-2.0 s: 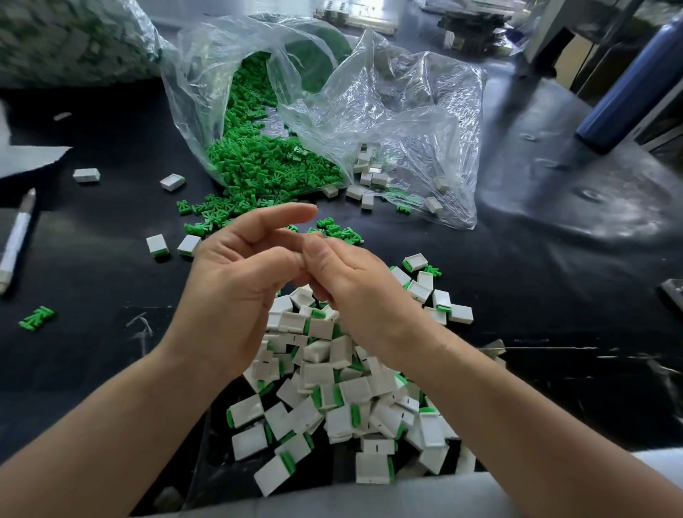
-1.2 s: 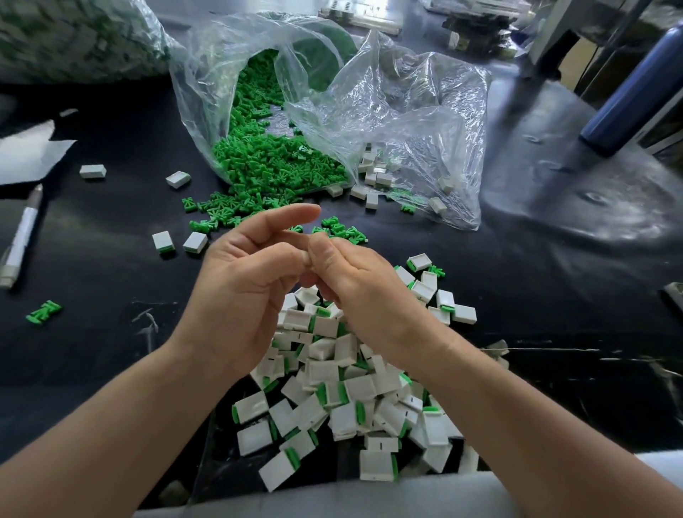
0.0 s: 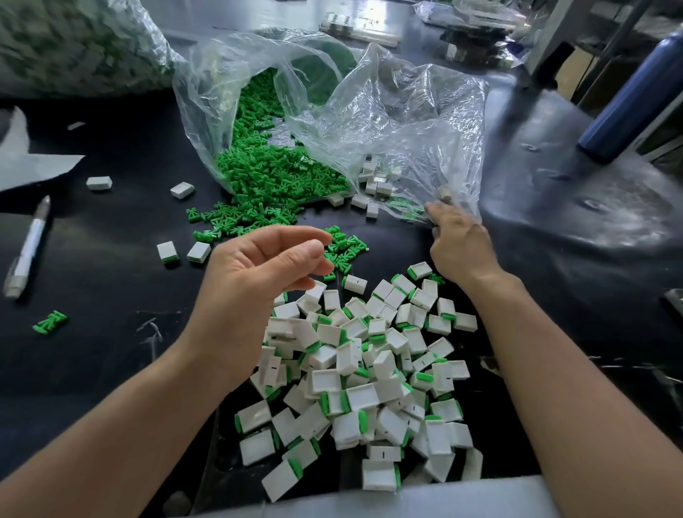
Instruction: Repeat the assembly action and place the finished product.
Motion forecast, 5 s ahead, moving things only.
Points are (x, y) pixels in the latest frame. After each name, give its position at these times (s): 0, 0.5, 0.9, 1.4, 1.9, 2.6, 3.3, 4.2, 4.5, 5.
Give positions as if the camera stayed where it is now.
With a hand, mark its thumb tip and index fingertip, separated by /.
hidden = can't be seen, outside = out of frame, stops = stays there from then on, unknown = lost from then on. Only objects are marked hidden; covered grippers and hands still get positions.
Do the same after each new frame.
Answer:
white plastic housing: (434, 210) (376, 235) (330, 272) (327, 270) (325, 269) (325, 264) (331, 268) (331, 278) (332, 263) (330, 252)
green plastic clip: hidden hidden hidden (354, 247) (359, 248) (346, 249) (341, 262) hidden hidden (337, 249)
left hand: (319, 248)/(341, 238) (334, 274)/(331, 238) (341, 278)/(336, 249) (338, 282)/(332, 246) (335, 283)/(334, 261) (333, 272)/(332, 255) (338, 277)/(338, 261) (344, 287)/(336, 236) (335, 271)/(320, 222) (346, 275)/(331, 219)
right hand: (442, 231)/(427, 200) (375, 220)/(367, 228) (322, 250)/(332, 254) (359, 248)/(354, 236) (360, 252)/(362, 237) (342, 252)/(334, 246) (339, 262)/(332, 254) (331, 272)/(340, 289) (329, 253)/(341, 283) (330, 221)/(304, 285)

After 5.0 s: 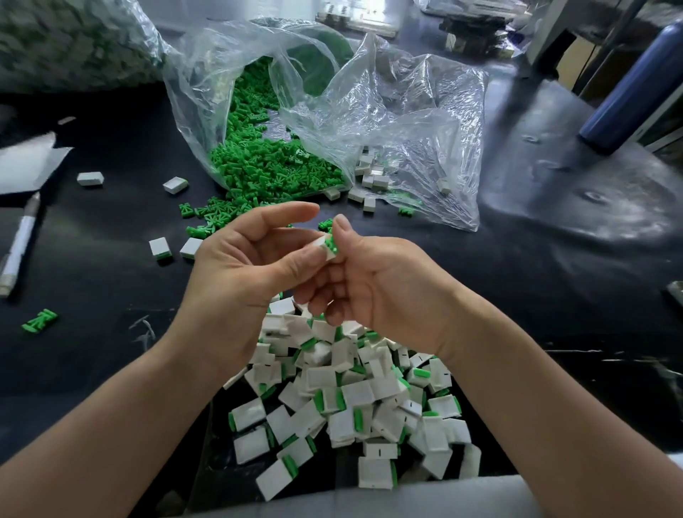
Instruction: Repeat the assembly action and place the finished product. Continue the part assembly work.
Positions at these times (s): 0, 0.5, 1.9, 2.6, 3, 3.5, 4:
white plastic housing: (323, 247) (321, 256) (306, 259) (311, 252) (327, 373) stops
green plastic clip: (331, 244) (320, 249) hidden (315, 238) hidden hidden hidden
left hand: (340, 269)/(325, 212) (315, 255)/(328, 223) (312, 257)/(320, 224) (308, 242)/(304, 207) (332, 240)/(340, 238) (312, 231)/(329, 233) (308, 231)/(322, 230)
right hand: (324, 215)/(297, 281) (317, 227)/(301, 273) (307, 222)/(308, 267) (338, 211)/(334, 270) (374, 220)/(374, 212) (366, 226)/(358, 205) (353, 244)/(338, 224)

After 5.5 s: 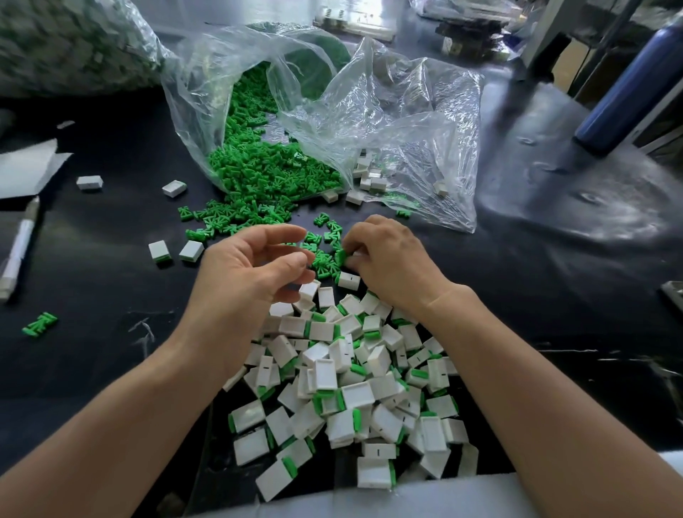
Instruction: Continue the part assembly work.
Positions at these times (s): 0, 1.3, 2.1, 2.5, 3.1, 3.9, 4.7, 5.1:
white plastic housing: hidden hidden (310, 263) (316, 260) (319, 264) (324, 283) (329, 262) (329, 261)
green plastic clip: (340, 256) (318, 242) (336, 232) (325, 248) (324, 257) hidden (336, 256) (330, 257)
left hand: (306, 253)/(311, 231) (327, 268)/(324, 242) (320, 270)/(325, 243) (324, 265)/(319, 232) (331, 266)/(329, 236) (330, 288)/(335, 231) (341, 276)/(324, 208) (330, 269)/(321, 205)
right hand: (345, 252)/(338, 244) (310, 252)/(314, 245) (335, 233)/(328, 226) (327, 246)/(317, 236) (322, 255)/(315, 253) (323, 271)/(340, 282) (328, 214)/(307, 295) (321, 215)/(314, 283)

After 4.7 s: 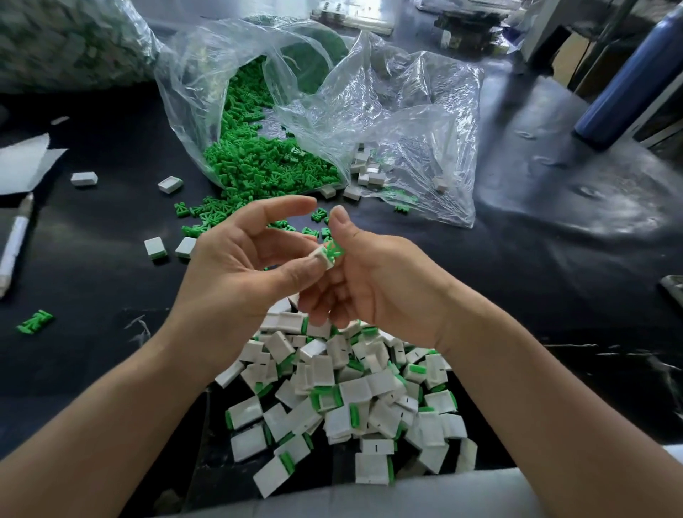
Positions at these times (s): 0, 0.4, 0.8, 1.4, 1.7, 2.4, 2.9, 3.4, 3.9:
white plastic housing: (322, 256) (318, 256) (320, 262) (318, 254) (311, 258) (310, 272) (307, 273) (312, 267) (303, 259)
green plastic clip: (332, 251) (327, 252) (325, 249) (322, 244) (309, 245) hidden hidden hidden (313, 245)
left hand: (337, 272)/(320, 202) (326, 265)/(317, 200) (328, 267)/(322, 199) (318, 248)/(316, 191) (316, 260)/(316, 198) (319, 274)/(319, 205) (306, 269)/(320, 206) (305, 262)/(319, 207) (305, 244)/(304, 202)
right hand: (324, 209)/(303, 291) (317, 210)/(310, 278) (307, 220)/(315, 284) (311, 215)/(304, 282) (302, 222)/(286, 282) (302, 231)/(294, 290) (293, 234)/(276, 274) (300, 226)/(304, 285) (312, 217)/(314, 281)

